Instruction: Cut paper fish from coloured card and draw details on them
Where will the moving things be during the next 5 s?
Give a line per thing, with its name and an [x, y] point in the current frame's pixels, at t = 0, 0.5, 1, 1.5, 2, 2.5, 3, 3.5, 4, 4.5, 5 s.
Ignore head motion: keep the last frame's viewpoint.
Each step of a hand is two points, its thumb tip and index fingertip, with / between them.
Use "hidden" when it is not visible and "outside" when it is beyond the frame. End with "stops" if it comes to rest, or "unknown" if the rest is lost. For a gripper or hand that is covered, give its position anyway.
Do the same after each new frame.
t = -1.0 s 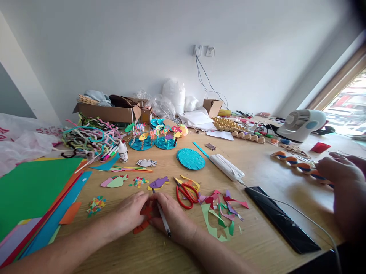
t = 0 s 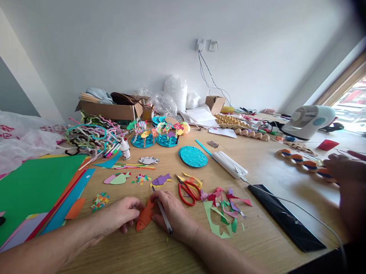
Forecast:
black ink pen with clear barrel: [163, 213] [163, 213] [177, 199] [176, 200] [172, 203] [171, 203] [174, 199] [167, 211] [176, 216] [173, 220] [171, 222]
orange paper fish: [145, 215] [146, 214] [159, 182] [165, 181] stops
light green paper fish: [120, 179] [120, 179] [120, 179] [120, 179] [120, 179] [122, 176] [140, 196] [151, 213] [151, 214] [148, 213] [147, 212]
left hand: [140, 216]/[145, 213] [145, 215]/[145, 210] [157, 181]/[159, 178] [138, 167]/[142, 167] [119, 182]/[121, 177] [120, 181]/[120, 174] [137, 195]/[142, 185] [135, 210]/[146, 209] [136, 227]/[152, 229] [135, 227]/[152, 227] [134, 226]/[149, 226]
right hand: [156, 220]/[151, 202] [156, 220]/[150, 202] [172, 195]/[166, 179] [173, 197]/[164, 183] [169, 200]/[159, 187] [168, 201]/[159, 189] [160, 199]/[159, 188] [161, 209]/[154, 199] [158, 207]/[156, 212] [159, 220]/[156, 219] [158, 221]/[154, 221]

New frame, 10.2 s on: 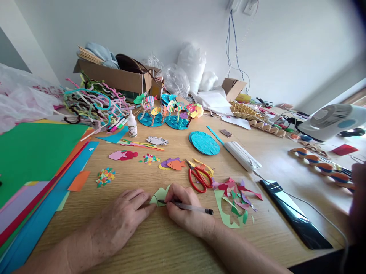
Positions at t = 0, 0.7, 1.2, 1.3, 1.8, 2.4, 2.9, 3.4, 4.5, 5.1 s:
left hand: [145, 209]/[156, 210] [146, 208]/[156, 210] [146, 210]/[157, 209] [146, 210]/[156, 210] [146, 208]/[157, 209] [145, 209]/[158, 209] [146, 208]/[155, 209] [142, 207]/[155, 209] [136, 207]/[155, 213] [136, 208]/[154, 213]

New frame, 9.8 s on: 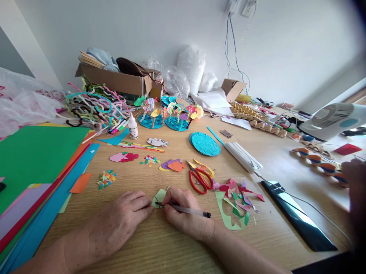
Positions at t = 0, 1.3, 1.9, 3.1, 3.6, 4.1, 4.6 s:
black ink pen with clear barrel: [183, 209] [183, 209] [184, 210] [184, 209] [186, 204] [185, 207] [183, 200]
left hand: [135, 212]/[157, 212] [137, 212]/[158, 213] [138, 211]/[157, 213] [134, 212]/[156, 213] [139, 212]/[155, 214] [138, 211]/[157, 213] [139, 207]/[154, 213]
right hand: [169, 208]/[166, 209] [168, 208]/[165, 209] [169, 208]/[165, 209] [169, 208]/[166, 209] [172, 204]/[169, 204] [171, 206]/[168, 207] [168, 196]/[162, 192]

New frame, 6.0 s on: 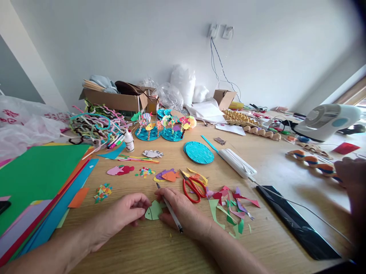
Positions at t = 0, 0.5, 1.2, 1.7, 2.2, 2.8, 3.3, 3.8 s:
black ink pen with clear barrel: [169, 208] [179, 216] [176, 224] [169, 228] [171, 223] [171, 223] [187, 208] [169, 212]
light green paper fish: [154, 211] [156, 195] [172, 175] stops
pink paper fish: [114, 170] [114, 170] [114, 170] [114, 170] [114, 170] [114, 168] [136, 196] [146, 214]
left hand: [146, 211]/[152, 211] [154, 195]/[153, 196] [161, 174]/[166, 178] [109, 171]/[115, 166] unknown
right hand: [164, 220]/[154, 198] [166, 206]/[158, 197] [163, 214]/[155, 207] [155, 220]/[147, 220] [156, 216]/[149, 218] [156, 218]/[149, 219] [166, 193]/[160, 195] [160, 212]/[155, 208]

